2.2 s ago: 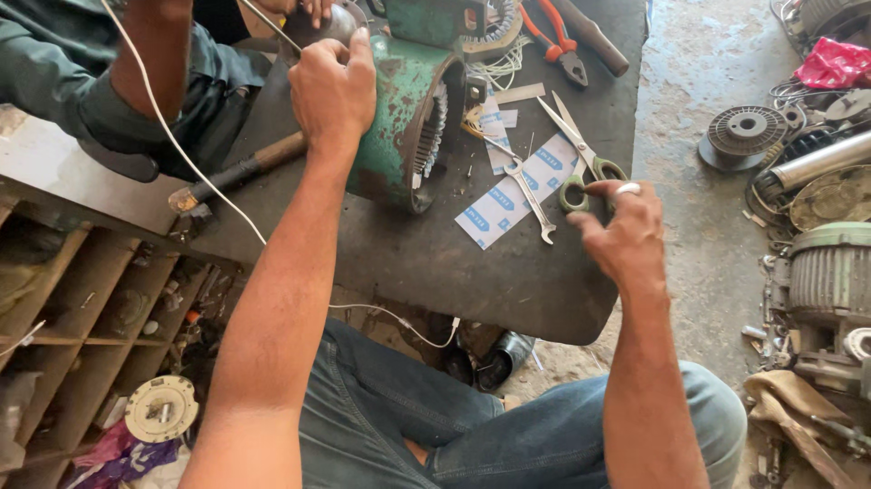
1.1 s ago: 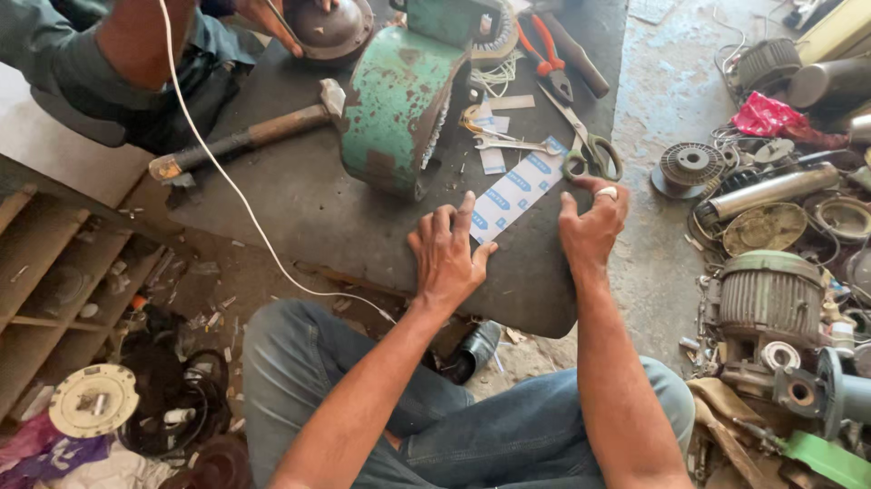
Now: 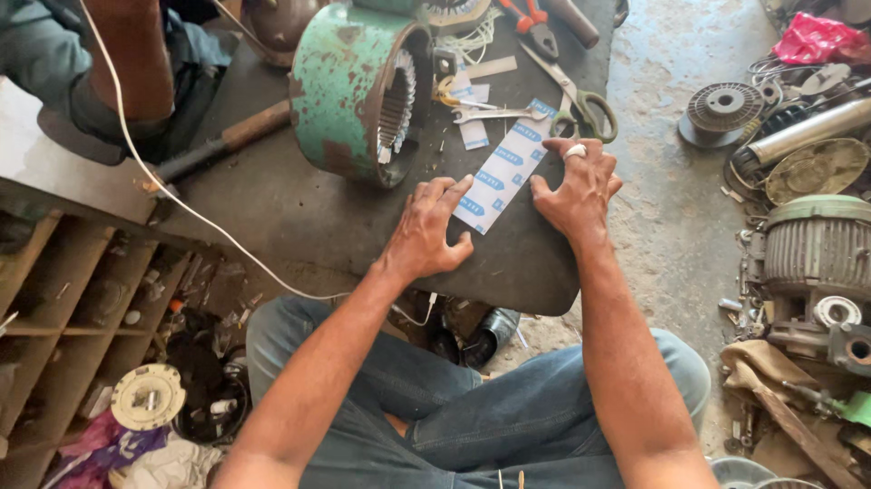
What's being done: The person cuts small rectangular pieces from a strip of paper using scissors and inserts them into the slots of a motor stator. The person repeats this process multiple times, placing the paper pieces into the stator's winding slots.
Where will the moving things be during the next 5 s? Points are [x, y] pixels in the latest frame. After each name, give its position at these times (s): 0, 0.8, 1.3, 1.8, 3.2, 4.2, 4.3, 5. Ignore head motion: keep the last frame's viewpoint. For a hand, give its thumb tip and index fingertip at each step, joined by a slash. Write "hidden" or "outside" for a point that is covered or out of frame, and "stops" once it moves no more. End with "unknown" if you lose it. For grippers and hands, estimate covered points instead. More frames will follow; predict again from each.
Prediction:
green motor stator housing: [362, 92] [362, 92] [362, 92] [362, 92] [362, 92] [362, 92] [362, 92] [368, 130]
white and blue printed paper strip: [506, 168] [515, 162] [495, 216] [492, 207] [501, 212] stops
steel ruler: hidden hidden hidden hidden [610, 45] [540, 209] [546, 206] [564, 203]
left hand: [467, 238]/[469, 178] [469, 214]/[471, 211] [421, 236]/[441, 222] [413, 231]/[420, 203] [408, 188]/[332, 168] [399, 201]/[334, 177] [389, 141]/[319, 105] [395, 106]/[298, 23]
right hand: [536, 183]/[544, 154] [537, 197]/[541, 160] [533, 186]/[530, 165] [500, 87]/[491, 50] [596, 31]/[602, 24] [473, 230]/[487, 207] stops

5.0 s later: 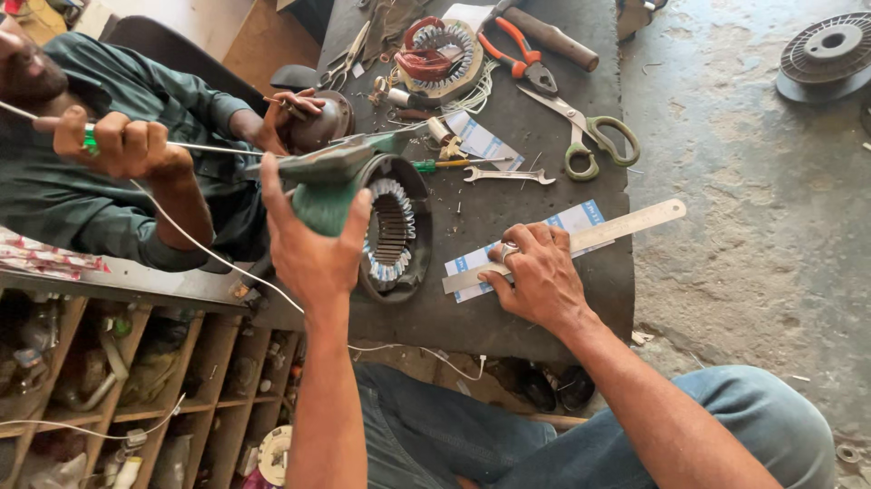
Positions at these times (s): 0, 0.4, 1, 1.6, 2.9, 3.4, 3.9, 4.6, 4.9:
green motor stator housing: [357, 217] [333, 248] [349, 226] [328, 287] [323, 301] [336, 297] [350, 260] [402, 211] [419, 172]
steel ruler: [566, 246] [560, 245] [549, 254] [544, 258] stops
small marking stub: hidden hidden hidden hidden hidden hidden hidden [527, 115] [605, 203]
white and blue paper offcut: [483, 141] [483, 141] [483, 141] [483, 141] [456, 88] [485, 117] [478, 115] [489, 166] [489, 166]
left hand: [366, 197]/[261, 159] [362, 278]/[242, 266] [332, 272]/[233, 227] [328, 347]/[224, 354] [234, 302]/[217, 261] [275, 365]/[260, 324] [268, 318]/[261, 274] [401, 206]/[317, 136] [438, 136]/[370, 83]
right hand: [486, 276]/[496, 255] [484, 276]/[490, 256] [479, 291]/[485, 263] [468, 124]/[467, 92] [478, 114]/[473, 59] [453, 157]/[442, 139] [454, 155]/[460, 136] [531, 122]/[532, 112] [601, 210]/[606, 203]

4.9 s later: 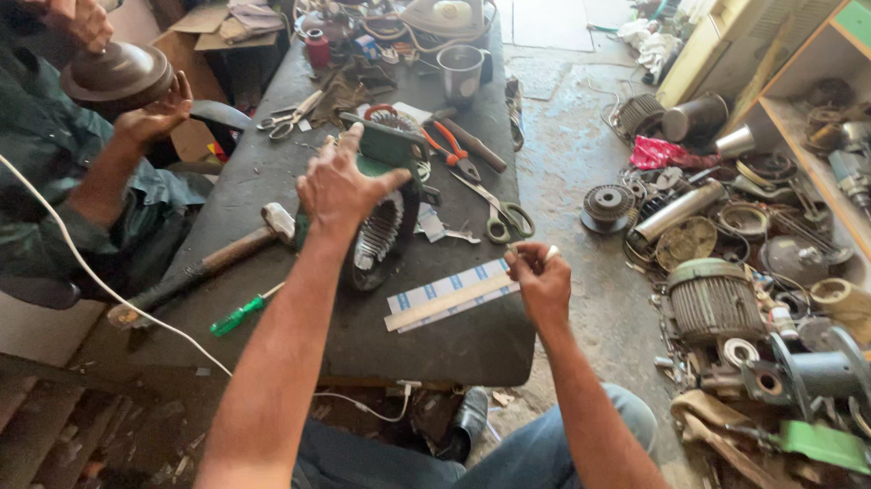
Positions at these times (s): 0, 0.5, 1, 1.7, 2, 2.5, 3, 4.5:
green motor stator housing: [370, 211] [339, 223] stops
small marking stub: [514, 251] [500, 269] [447, 299] [439, 306] [447, 308] [443, 303] [445, 302] [423, 296]
left hand: [410, 179]/[358, 127] [365, 305]/[341, 281] [418, 345]/[391, 310] [419, 352]/[392, 320] [433, 364]/[394, 323] [441, 368]/[389, 323] [445, 369]/[392, 325] [441, 362]/[392, 324]
right hand: [512, 255]/[515, 252] [497, 271]/[502, 266] [448, 302]/[450, 296] [449, 306]/[444, 297] [454, 307]/[448, 295] [451, 301]/[446, 290] [452, 301]/[447, 290] [411, 305]/[404, 295]

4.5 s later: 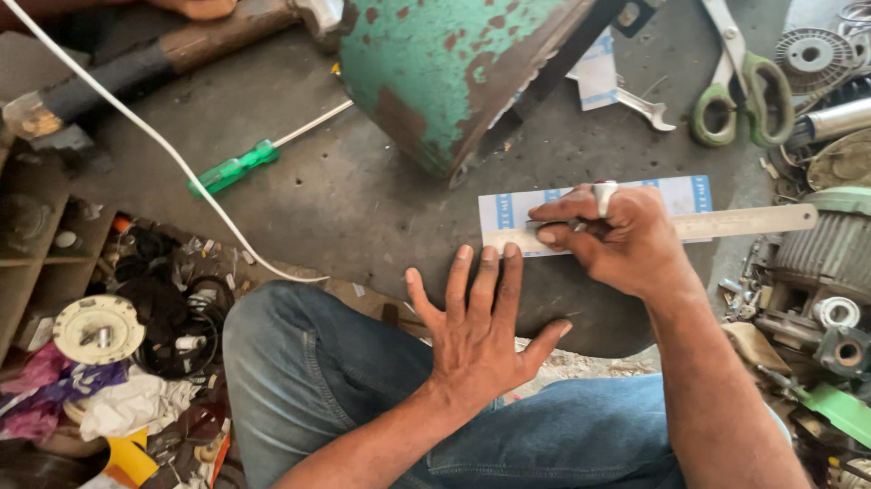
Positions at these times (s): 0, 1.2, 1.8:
small marking stub: [574, 225] [535, 229] [533, 228]

